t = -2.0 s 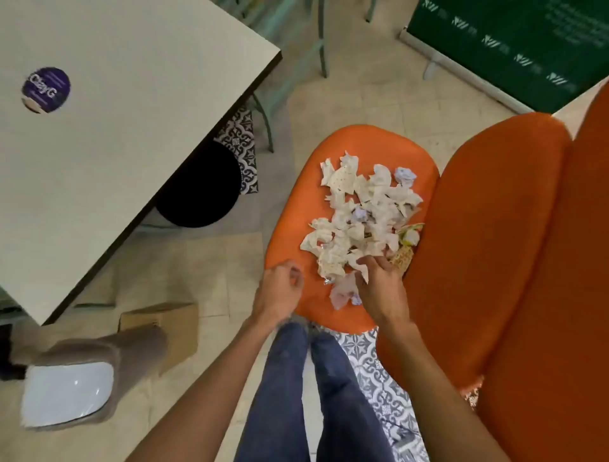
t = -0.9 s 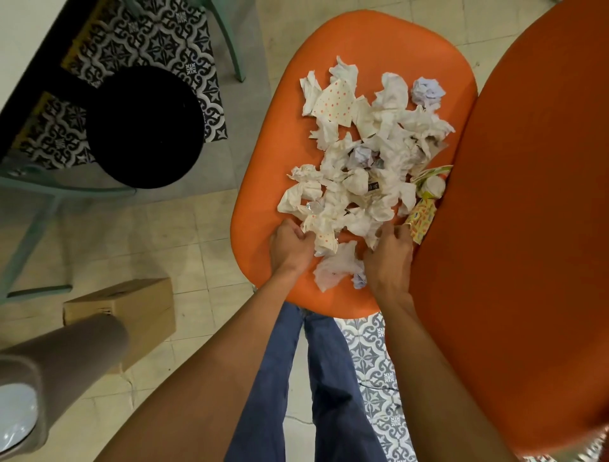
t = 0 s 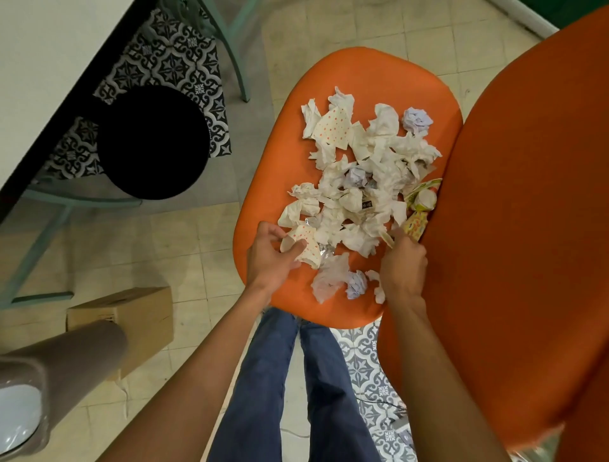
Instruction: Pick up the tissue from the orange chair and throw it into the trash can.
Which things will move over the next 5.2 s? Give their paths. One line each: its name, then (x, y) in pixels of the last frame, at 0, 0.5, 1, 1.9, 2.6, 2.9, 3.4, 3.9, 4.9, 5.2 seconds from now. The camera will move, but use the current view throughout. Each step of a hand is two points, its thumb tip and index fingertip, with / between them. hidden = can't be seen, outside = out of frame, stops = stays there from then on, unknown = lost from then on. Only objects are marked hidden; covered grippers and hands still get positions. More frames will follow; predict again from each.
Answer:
crushed polka-dot paper cup: (304, 244) (260, 227) (62, 314) outside outside hidden hidden hidden hidden hidden
crushed polka-dot paper cup: (388, 237) (356, 204) (116, 281) outside hidden hidden hidden hidden hidden hidden
white trash can swing lid: (19, 417) (19, 417) (19, 417) (19, 417) outside outside (12, 388) (24, 399) stops
left hand: (305, 240)/(286, 235) (256, 228)/(237, 215) (44, 331)/(44, 315) outside outside (6, 434)/outside outside (63, 344)/(57, 328) (317, 290)/(315, 272) (301, 275)/(313, 267)
right hand: (402, 249)/(394, 233) (360, 202)/(370, 183) (129, 273)/(107, 240) outside outside outside outside (133, 313)/(118, 294) (335, 280)/(332, 258) (323, 281)/(324, 247)

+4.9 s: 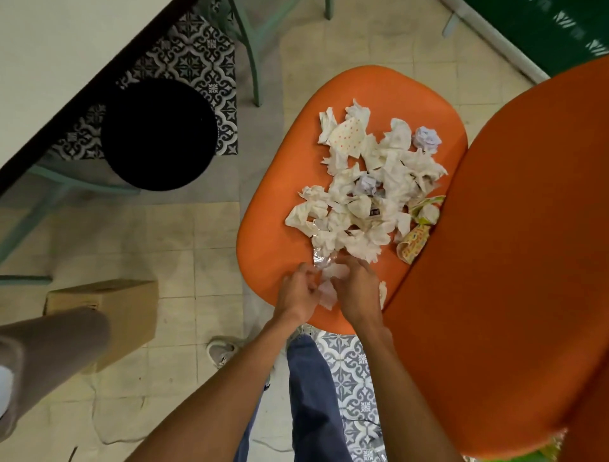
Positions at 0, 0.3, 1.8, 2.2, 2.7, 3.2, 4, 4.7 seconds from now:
thin translucent tissue: (328, 284) (326, 277) (277, 263) (213, 262) (25, 321) outside hidden hidden
crumpled bluish paper ball: hidden hidden (347, 279) (294, 254) (91, 270) outside hidden hidden
white trash can swing lid: (5, 389) (5, 389) (5, 389) (5, 389) (5, 389) (5, 389) outside outside
left hand: (319, 291)/(318, 273) (306, 273)/(319, 267) (297, 265)/(277, 256) (218, 276)/(216, 254) (21, 335)/(28, 309) outside outside outside
right hand: (338, 283)/(337, 260) (327, 281)/(332, 248) (356, 296)/(349, 271) (284, 263)/(285, 242) (66, 290)/(56, 265) outside outside outside

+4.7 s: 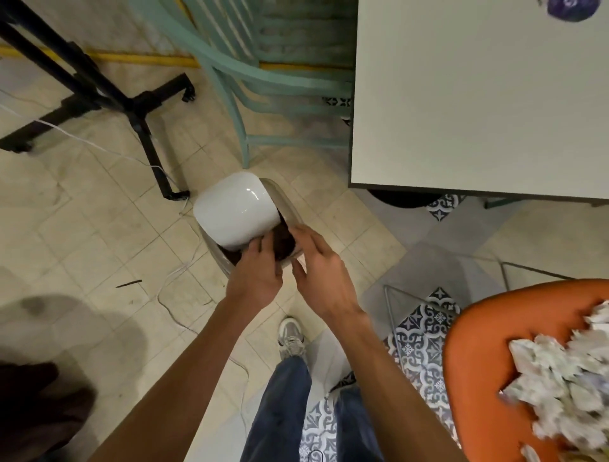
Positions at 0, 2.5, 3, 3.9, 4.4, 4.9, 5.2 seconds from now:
crumpled white tissue: (524, 354) (534, 366) (553, 353) (275, 261) (219, 265) (267, 256) (265, 236)
small twisted white tissue: (529, 453) (515, 430) (578, 399) (332, 269) (269, 253) hidden hidden
white trash can swing lid: (236, 210) hidden (247, 224) (247, 224) (247, 224) (247, 208) (245, 209)
left hand: (277, 264)/(272, 230) (539, 374)/(545, 370) (564, 367)/(570, 351) (270, 277)/(266, 261) (211, 279)/(203, 262) (257, 259)/(259, 236) (257, 266)/(260, 234)
right hand: (298, 263)/(294, 227) (542, 449)/(551, 435) outside (345, 279)/(342, 266) (280, 263)/(273, 247) (277, 256)/(260, 226) (278, 260)/(264, 222)

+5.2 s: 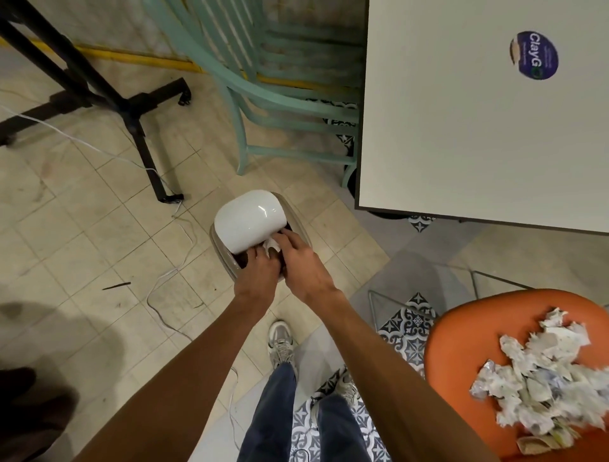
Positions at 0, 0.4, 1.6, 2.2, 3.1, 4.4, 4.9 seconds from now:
small white tissue wad: (511, 347) (511, 347) (511, 347) (511, 347) (514, 349) (333, 291) (251, 284)
small white tissue scrap: hidden hidden hidden hidden (533, 391) (385, 309) (292, 266)
white trash can swing lid: (250, 220) (249, 224) (252, 241) stops
left hand: (265, 274)/(269, 245) (277, 285)/(280, 259) (508, 388)/(508, 378) (510, 380)/(511, 373) (514, 352)/(524, 349) (343, 291)/(345, 281) (262, 276)/(261, 268)
right hand: (288, 271)/(276, 235) (300, 271)/(294, 239) (515, 409)/(529, 395) (494, 392)/(492, 380) (531, 406)/(526, 389) (388, 315)/(387, 300) (305, 282)/(293, 264)

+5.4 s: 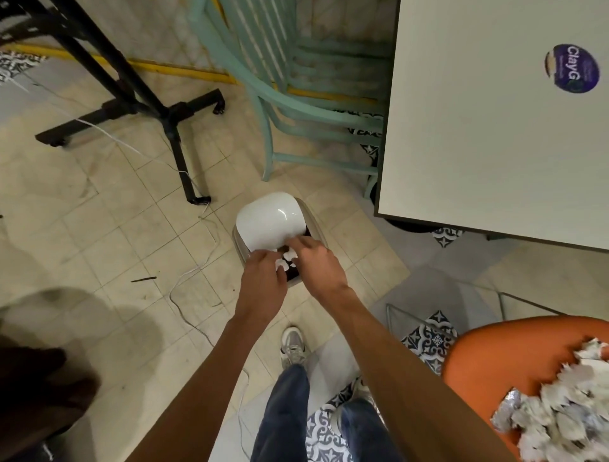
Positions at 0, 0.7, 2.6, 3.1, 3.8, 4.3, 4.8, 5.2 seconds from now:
silver foil wrapper: (506, 410) (506, 410) (505, 424) (522, 399) (450, 324) (317, 287) (292, 264) (278, 250)
small white tissue piece: hidden hidden (518, 434) (534, 429) (477, 337) (344, 287) (299, 265) hidden
white trash can swing lid: (270, 220) (267, 223) hidden hidden (274, 235) (274, 235) (274, 235) (268, 223)
left hand: (277, 268)/(282, 255) (288, 277)/(293, 251) (501, 426)/(519, 413) (518, 400)/(524, 398) (447, 323)/(461, 320) (319, 294)/(319, 286) (280, 275)/(279, 272) (277, 281)/(283, 247)
right hand: (298, 264)/(288, 244) (314, 265)/(304, 241) (518, 459)/(521, 442) (542, 447)/(545, 437) (497, 357)/(494, 342) (358, 299)/(350, 286) (319, 278)/(308, 265) (301, 272)/(291, 241)

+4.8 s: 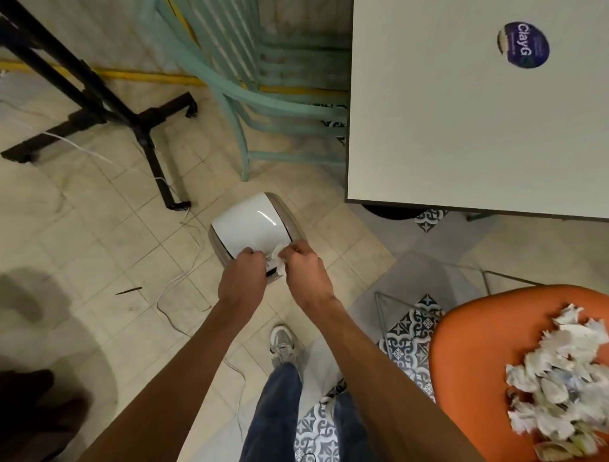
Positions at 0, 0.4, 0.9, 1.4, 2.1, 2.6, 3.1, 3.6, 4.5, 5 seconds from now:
silver foil wrapper: (270, 258) (255, 246) hidden hidden hidden hidden hidden hidden hidden hidden
green and white wrapper: (585, 443) (585, 443) (585, 443) (585, 443) (585, 443) (585, 443) (601, 448) (601, 456) outside (459, 341)
yellow patterned wrapper: (556, 451) (556, 451) (556, 451) (556, 451) (556, 451) (565, 451) (537, 448) (551, 450) outside (543, 341)
left hand: (258, 270)/(258, 267) (257, 276)/(260, 242) (278, 274)/(280, 252) (399, 293)/(406, 279) (566, 387)/(568, 378) (606, 427)/(603, 422) (591, 453)/outside outside outside (486, 362)/(461, 354)
right hand: (297, 269)/(285, 257) (279, 265)/(267, 235) (313, 271)/(313, 249) (433, 313)/(438, 300) (588, 426)/(592, 421) (574, 452)/(594, 460) (551, 459)/outside outside outside (606, 390)/outside

